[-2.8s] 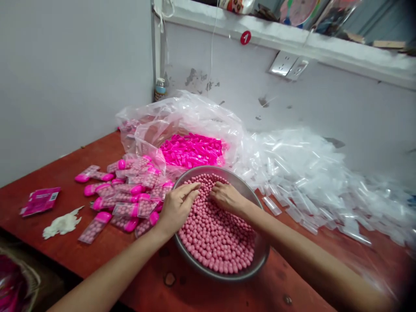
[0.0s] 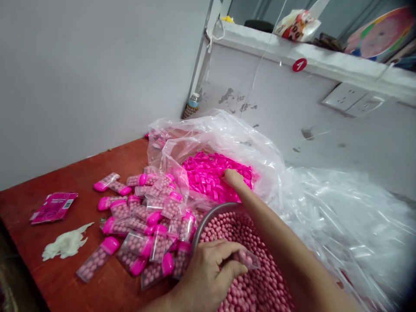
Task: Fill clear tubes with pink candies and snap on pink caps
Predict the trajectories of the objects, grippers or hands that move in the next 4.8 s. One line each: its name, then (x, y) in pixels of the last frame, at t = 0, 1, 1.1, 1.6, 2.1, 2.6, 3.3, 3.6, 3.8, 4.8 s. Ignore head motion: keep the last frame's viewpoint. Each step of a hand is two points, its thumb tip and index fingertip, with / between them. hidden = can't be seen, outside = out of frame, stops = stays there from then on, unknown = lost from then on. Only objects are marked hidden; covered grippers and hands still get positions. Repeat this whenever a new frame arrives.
clear plastic tube: (246, 258) (236, 268) (234, 271) (246, 268) (242, 263) (197, 195) hidden hidden hidden hidden
pink cap: hidden (248, 264) (244, 265) (259, 268) (242, 243) (205, 201) hidden hidden hidden hidden
clear plastic tube: hidden hidden hidden hidden hidden hidden (318, 289) (282, 301) (274, 283) (244, 250)
left hand: (246, 265)/(259, 266) (244, 276)/(251, 282) (243, 279)/(245, 292) (247, 273)/(257, 278) (240, 256)/(248, 252) (200, 210)/(195, 196) (287, 308)/(285, 266) (275, 299)/(283, 299) (264, 288)/(269, 278) (244, 244)/(247, 226)
right hand: (220, 175)/(223, 175) (260, 282)/(257, 283) (257, 285)/(256, 288) (259, 286)/(249, 251) (238, 265)/(244, 231) (312, 258)/(309, 243) (348, 308)/(335, 293) (300, 310)/(291, 272) (288, 297)/(279, 271) (246, 266)/(240, 272)

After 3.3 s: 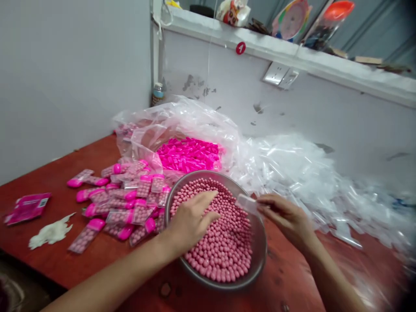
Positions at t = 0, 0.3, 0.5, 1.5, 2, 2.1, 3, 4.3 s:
clear plastic tube: (248, 205) (216, 213) (210, 205) (206, 201) (199, 201) (201, 202) (198, 196) (198, 202)
left hand: (219, 212)/(221, 192) (214, 211)/(220, 211) (206, 206)/(211, 202) (196, 188)/(200, 178) (201, 207)/(207, 199) (201, 205)/(208, 201) (201, 202)/(208, 205) (201, 205)/(209, 205)
right hand: (261, 208)/(257, 204) (226, 211)/(226, 195) (221, 207)/(219, 197) (211, 211)/(207, 216) (203, 212)/(199, 204) (205, 213)/(203, 205) (216, 190)/(217, 191) (209, 207)/(207, 205)

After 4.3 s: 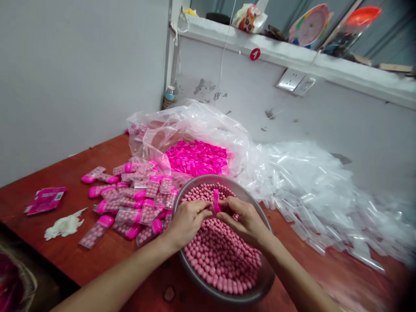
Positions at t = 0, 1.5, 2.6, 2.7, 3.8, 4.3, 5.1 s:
clear plastic tube: (209, 207) (208, 211) (117, 170) stops
pink cap: (216, 201) (210, 198) (123, 163) stops
clear plastic tube: hidden hidden (221, 210) (222, 207) (208, 202) (214, 209) (212, 208)
left hand: (211, 211)/(218, 211) (206, 203)/(211, 205) (217, 212)/(222, 202) (215, 208)/(221, 207) (205, 206)/(208, 191) (211, 212)/(218, 213) (215, 207)/(220, 205)
right hand: (219, 213)/(217, 211) (203, 213)/(209, 190) (223, 216)/(220, 209) (226, 214)/(225, 202) (214, 206)/(211, 203) (222, 215)/(216, 204) (228, 213)/(230, 215)

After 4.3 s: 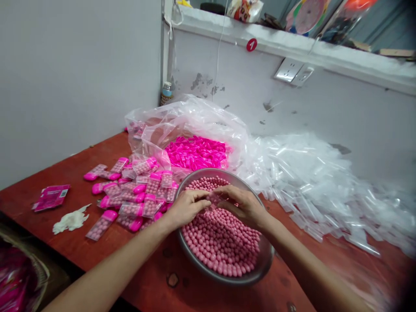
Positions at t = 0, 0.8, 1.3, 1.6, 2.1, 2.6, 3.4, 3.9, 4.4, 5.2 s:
clear plastic tube: (213, 200) (211, 199) (210, 195) (209, 191) (206, 191) (208, 204) (211, 206) (209, 198) (157, 165) hidden
pink cap: hidden hidden hidden hidden (213, 152) (215, 202) (221, 204) (216, 195) (165, 162) hidden
left hand: (210, 203)/(217, 203) (213, 197)/(219, 196) (210, 198)/(217, 196) (208, 194)/(213, 193) (206, 193)/(213, 188) (210, 206)/(218, 204) (214, 208)/(223, 199) (209, 198)/(212, 188) (158, 163)/(154, 156) (250, 220)/(250, 206)
right hand: (221, 205)/(215, 195) (226, 203)/(229, 205) (212, 153)/(209, 154) (207, 157)/(205, 155) (213, 155)/(210, 151) (218, 205)/(215, 204) (225, 200)/(216, 196) (223, 194)/(214, 191) unknown

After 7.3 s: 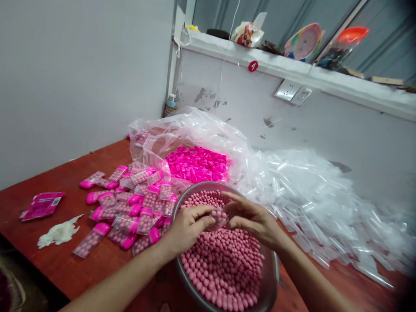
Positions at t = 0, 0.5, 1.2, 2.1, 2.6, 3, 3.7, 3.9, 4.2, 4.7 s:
clear plastic tube: (218, 218) (213, 215) (201, 205) (218, 218) (217, 219) (211, 222) (210, 226) (210, 223) (213, 230) (207, 225)
pink cap: hidden hidden (214, 173) (238, 220) (236, 220) (220, 219) (218, 220) (224, 217) (221, 227) (214, 223)
left hand: (216, 221)/(225, 215) (211, 216)/(220, 215) (200, 203)/(204, 198) (212, 216)/(217, 211) (211, 217)/(217, 211) (213, 223)/(221, 214) (212, 221)/(220, 215) (210, 217)/(217, 209) (216, 228)/(226, 228) (211, 224)/(220, 218)
right hand: (229, 219)/(220, 196) (203, 161)/(200, 161) (212, 174)/(210, 173) (237, 221)/(221, 204) (238, 226)/(229, 219) (225, 225)/(219, 210) (228, 231)/(221, 215) (241, 225)/(235, 212) (226, 225)/(217, 215) (217, 220)/(210, 208)

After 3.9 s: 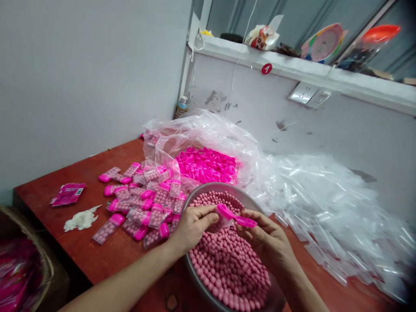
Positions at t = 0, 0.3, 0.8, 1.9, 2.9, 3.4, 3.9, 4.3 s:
clear plastic tube: (219, 222) (222, 228) (216, 223) (172, 171) stops
pink cap: (233, 217) (230, 226) (223, 221) hidden hidden hidden hidden hidden
left hand: (219, 215)/(226, 208) (224, 227)/(235, 227) (219, 222)/(229, 217) (208, 202)/(214, 195) (221, 218)/(228, 213) (221, 220)/(229, 217) (214, 210)/(221, 206) (212, 207)/(217, 200)
right hand: (250, 225)/(244, 212) (235, 224)/(226, 214) (227, 219)/(219, 207) (216, 219)/(213, 222) (226, 222)/(220, 216) (223, 184)/(222, 185) (209, 169)/(210, 170) (226, 165)/(224, 165)

